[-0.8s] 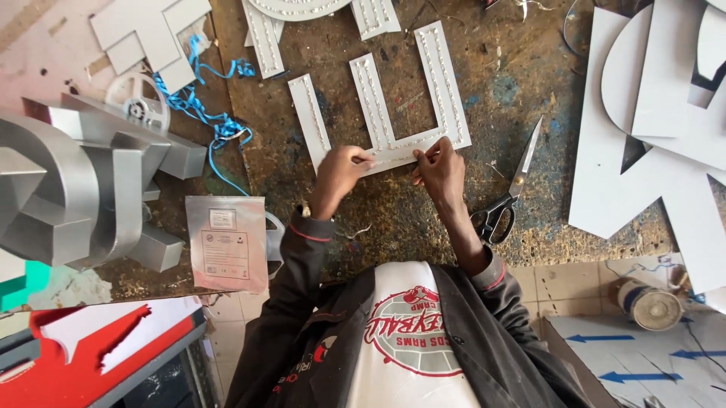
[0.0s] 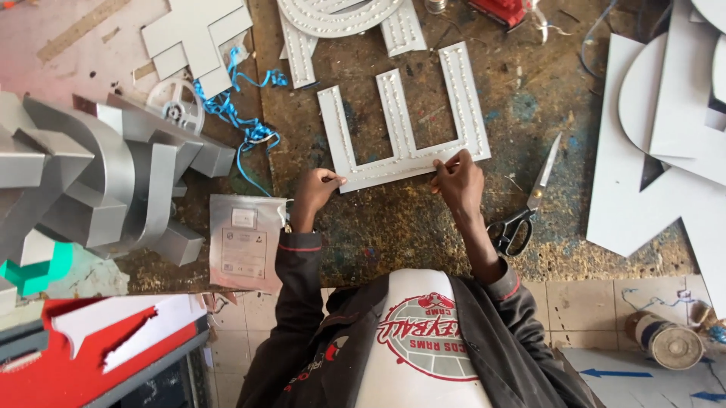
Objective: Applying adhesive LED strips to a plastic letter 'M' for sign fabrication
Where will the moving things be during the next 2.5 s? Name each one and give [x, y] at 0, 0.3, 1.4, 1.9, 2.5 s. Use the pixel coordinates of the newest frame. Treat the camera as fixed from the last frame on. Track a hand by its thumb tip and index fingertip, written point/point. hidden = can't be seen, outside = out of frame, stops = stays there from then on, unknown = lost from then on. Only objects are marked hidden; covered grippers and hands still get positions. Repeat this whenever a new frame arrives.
white adhesive LED strip: [388, 173] [386, 175] [385, 174] [383, 175] [413, 176]
left hand: [343, 178]/[340, 178] [344, 180]/[341, 181] [343, 183]/[342, 181] [337, 181]/[337, 195] [379, 195]/[364, 206]
right hand: [435, 164]/[445, 168] [434, 163]/[444, 167] [432, 162]/[443, 166] [413, 185]/[429, 163] [459, 164]/[456, 145]

